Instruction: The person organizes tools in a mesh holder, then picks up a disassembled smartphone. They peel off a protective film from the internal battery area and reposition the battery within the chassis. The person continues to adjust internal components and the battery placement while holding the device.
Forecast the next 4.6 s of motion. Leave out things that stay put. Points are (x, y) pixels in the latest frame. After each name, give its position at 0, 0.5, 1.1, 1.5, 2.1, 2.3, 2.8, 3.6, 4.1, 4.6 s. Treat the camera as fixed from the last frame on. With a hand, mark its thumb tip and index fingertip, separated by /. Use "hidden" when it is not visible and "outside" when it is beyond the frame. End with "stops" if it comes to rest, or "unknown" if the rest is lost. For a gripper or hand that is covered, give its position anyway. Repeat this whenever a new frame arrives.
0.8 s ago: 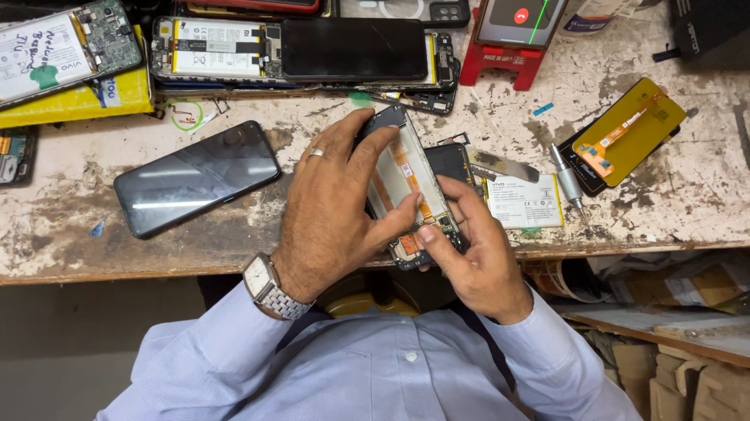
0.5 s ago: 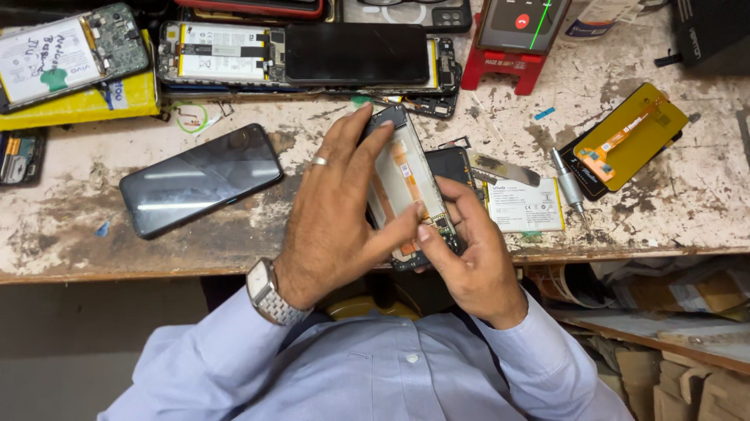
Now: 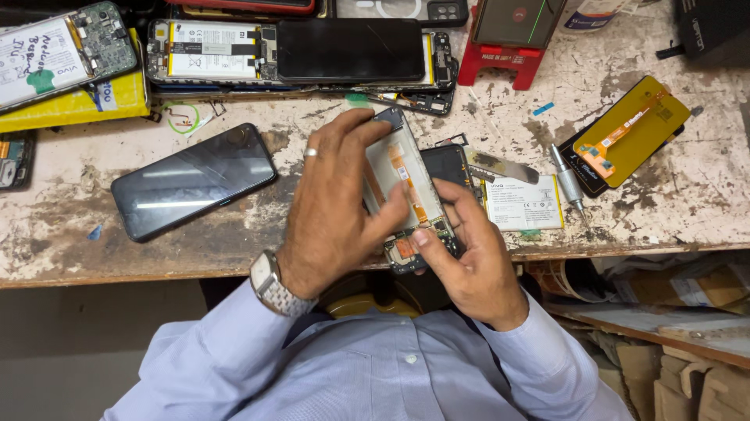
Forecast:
disassembled smartphone chassis with orange flex cables: (404, 189) (410, 183) (411, 187) (406, 192) (418, 220) (400, 226) (409, 209) (406, 198) stops
left hand: (406, 193)/(380, 123) (417, 203)/(402, 143) (415, 198)/(396, 144) (390, 162)/(379, 133) (352, 213)/(418, 216) (292, 187)/(429, 204) (359, 180)/(428, 197) (359, 183)/(415, 175) (359, 186)/(410, 171) (364, 193)/(405, 169)
right hand: (419, 233)/(425, 183) (423, 226)/(430, 177) (426, 227)/(431, 179) (419, 231)/(425, 185) (466, 184)/(491, 135) (442, 183)/(464, 142) (406, 218)/(414, 194) (395, 217)/(398, 207) (400, 216)/(396, 200) (388, 217)/(395, 192)

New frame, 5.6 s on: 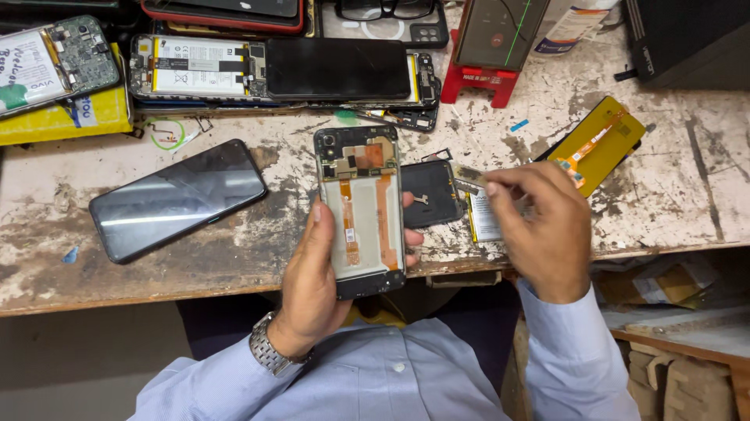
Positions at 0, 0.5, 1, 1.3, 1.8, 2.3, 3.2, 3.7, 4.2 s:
disassembled smartphone chassis with orange flex cables: (361, 212) (355, 208) (343, 207) (346, 209) (367, 210) (378, 200) stops
left hand: (316, 204)/(377, 181) (305, 199)/(375, 175) (292, 199)/(367, 175) (297, 199)/(366, 175) (315, 193)/(371, 172) (345, 203)/(372, 174) (341, 208)/(371, 175) stops
right hand: (487, 190)/(488, 180) (478, 187)/(484, 184) (496, 176)/(506, 164) (499, 184)/(508, 170) (494, 191)/(494, 181) (437, 217)/(436, 193) (380, 205)/(385, 196) stops

